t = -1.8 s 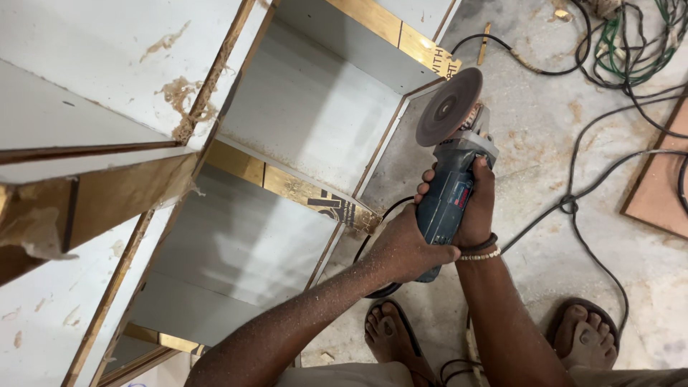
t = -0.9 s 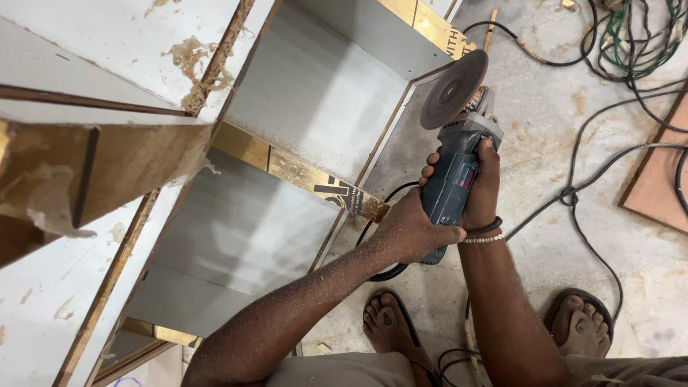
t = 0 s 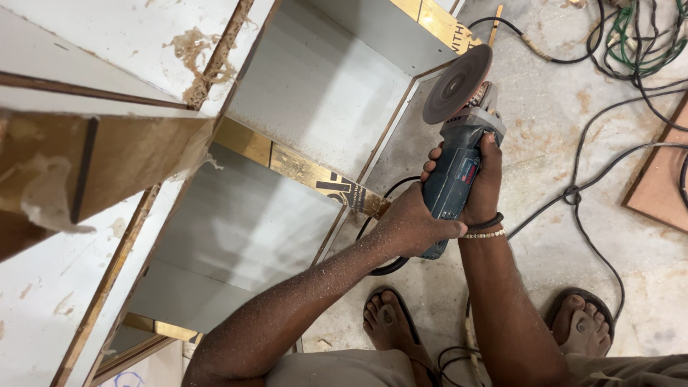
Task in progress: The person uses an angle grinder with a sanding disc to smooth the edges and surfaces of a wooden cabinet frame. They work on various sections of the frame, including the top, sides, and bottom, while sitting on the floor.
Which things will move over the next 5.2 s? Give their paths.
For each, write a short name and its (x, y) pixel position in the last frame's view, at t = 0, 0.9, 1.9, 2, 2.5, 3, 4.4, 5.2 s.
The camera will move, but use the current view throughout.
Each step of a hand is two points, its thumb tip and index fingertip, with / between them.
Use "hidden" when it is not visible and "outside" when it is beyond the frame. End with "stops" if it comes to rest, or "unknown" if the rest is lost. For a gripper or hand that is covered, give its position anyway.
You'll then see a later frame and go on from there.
blue angle grinder with orange sanding disc: (462, 151) (459, 153) (459, 151) (459, 151) (460, 151) (464, 158) (461, 149) (474, 160)
left hand: (464, 234)/(431, 196) (462, 236)/(429, 199) (461, 232)/(428, 196) (461, 231)/(428, 196) (462, 232)/(431, 196) (466, 240)/(434, 200) (464, 231)/(434, 197) (472, 246)/(436, 205)
right hand: (495, 136)/(446, 143) (492, 140)/(443, 146) (490, 137)/(443, 145) (490, 137)/(443, 145) (491, 136)/(444, 145) (497, 144)/(449, 151) (493, 136)/(445, 145) (510, 151)/(458, 154)

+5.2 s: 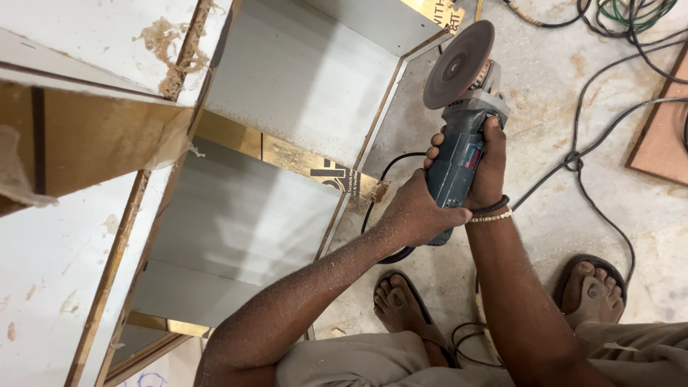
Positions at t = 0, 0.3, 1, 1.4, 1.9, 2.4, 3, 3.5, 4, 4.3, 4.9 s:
blue angle grinder with orange sanding disc: (464, 133) (466, 137) (529, 144) (506, 141) (491, 153) (509, 141) (416, 115) (372, 114) (379, 104) stops
left hand: (469, 219)/(431, 183) (469, 223)/(432, 186) (517, 235)/(489, 194) (499, 229)/(465, 190) (483, 242)/(475, 209) (507, 234)/(491, 208) (413, 192)/(400, 189) (371, 198)/(360, 188) (377, 186)/(367, 177) stops
right hand: (499, 119)/(448, 128) (500, 121)/(449, 128) (571, 133)/(512, 131) (548, 125)/(489, 127) (518, 152)/(462, 137) (485, 157)/(486, 149) (391, 135)/(393, 131) (350, 128)/(355, 127) (357, 115)/(359, 119) stops

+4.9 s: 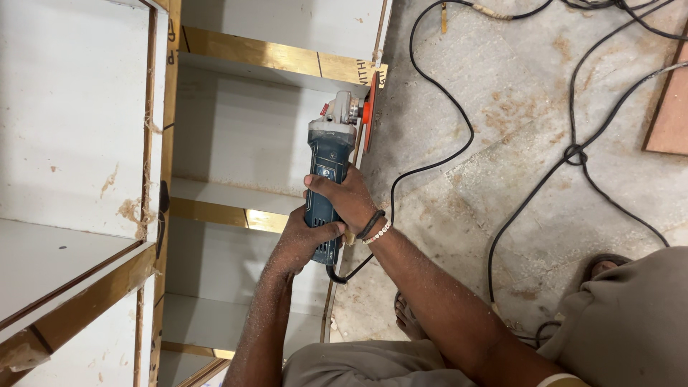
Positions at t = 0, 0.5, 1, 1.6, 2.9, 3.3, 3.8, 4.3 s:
blue angle grinder with orange sanding disc: (331, 159) (332, 159) (332, 164) (331, 164) (334, 171) (343, 184) (540, 137) (602, 119)
left hand: (341, 229)/(336, 221) (341, 228)/(335, 221) (341, 231)/(338, 225) (342, 231)/(337, 226) (345, 238)/(342, 233) (361, 253)/(349, 238) (466, 208)/(455, 177) (511, 204)/(487, 170)
right hand: (309, 179)/(317, 177) (309, 179)/(317, 178) (310, 182)/(316, 182) (310, 184)/(314, 183) (314, 190)/(316, 190) (325, 204)/(328, 196) (510, 136)/(499, 138) (595, 107)/(570, 106)

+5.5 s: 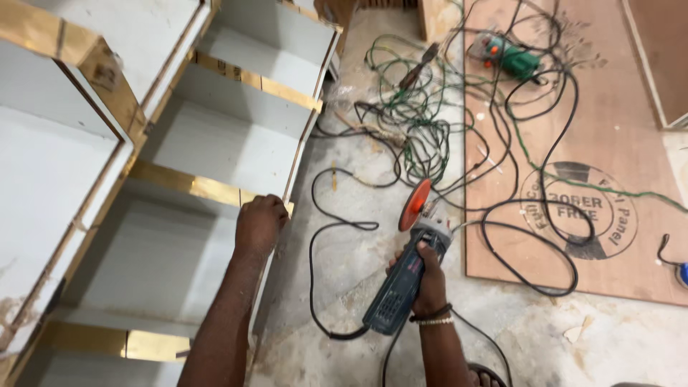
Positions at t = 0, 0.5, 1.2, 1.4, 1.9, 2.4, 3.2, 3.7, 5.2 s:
blue angle grinder with orange sanding disc: (418, 258) (407, 263) (428, 247) (434, 217) (547, 99) (501, 125) (409, 106) (331, 109) (318, 105)
left hand: (284, 221)/(283, 218) (263, 208)/(256, 202) (283, 197)/(270, 202) (289, 205)/(268, 206) (280, 196)/(269, 206) (273, 185)/(268, 206) (272, 191)/(267, 207) (287, 221)/(227, 211) (317, 168)/(320, 163)
right hand: (424, 246)/(407, 250) (414, 252)/(397, 256) (436, 237)/(417, 242) (446, 206)/(425, 213) (559, 97)/(532, 107) (488, 111)/(477, 118) (408, 101)/(387, 109) (329, 103)/(322, 123) (313, 119)/(326, 135)

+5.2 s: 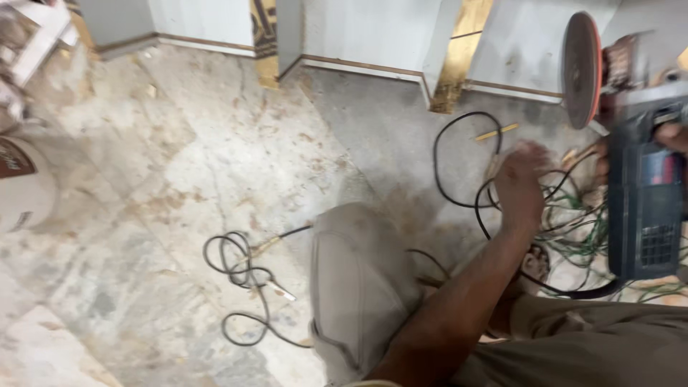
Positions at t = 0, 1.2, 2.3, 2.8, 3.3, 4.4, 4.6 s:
blue angle grinder with orange sanding disc: (647, 145) (610, 75) (601, 67) (598, 64) (595, 65) (622, 103) (607, 133)
left hand: (525, 147)/(534, 146) outside/(659, 78) outside/(666, 64) outside/(654, 66) outside/(661, 63) outside/(681, 119) (685, 187)/(672, 163)
right hand: (619, 139)/(582, 151) (576, 74)/(582, 85) (564, 62)/(566, 76) (559, 62)/(565, 73) (561, 61)/(570, 70) (592, 93)/(588, 96) (607, 142)/(593, 133)

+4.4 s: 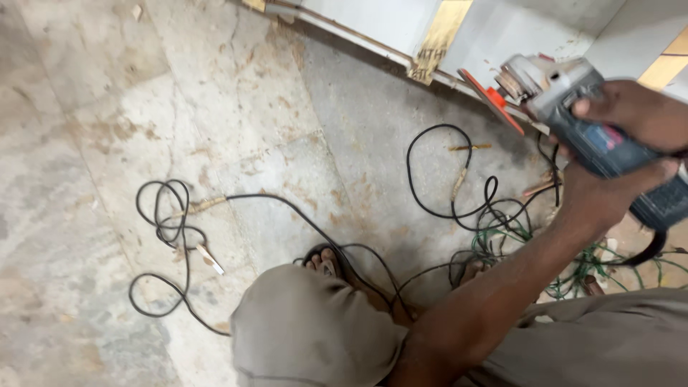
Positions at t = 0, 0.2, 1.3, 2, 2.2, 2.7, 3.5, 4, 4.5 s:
blue angle grinder with orange sanding disc: (586, 127) (568, 150) (540, 132) (504, 150) (500, 148) (489, 151) stops
left hand: (654, 173)/(636, 153) (632, 210)/(623, 188) (576, 195)/(565, 175) (502, 153)/(488, 142) (496, 148)/(484, 138) (481, 154)/(466, 140) (462, 161)/(445, 148) (464, 159)/(447, 143) (464, 155)/(454, 137)
right hand: (561, 109)/(557, 121) (567, 158)/(555, 155) (548, 188)/(570, 141) (510, 192)/(527, 147) (506, 187)/(522, 144) (497, 179)/(509, 136) (494, 179)/(502, 133) stops

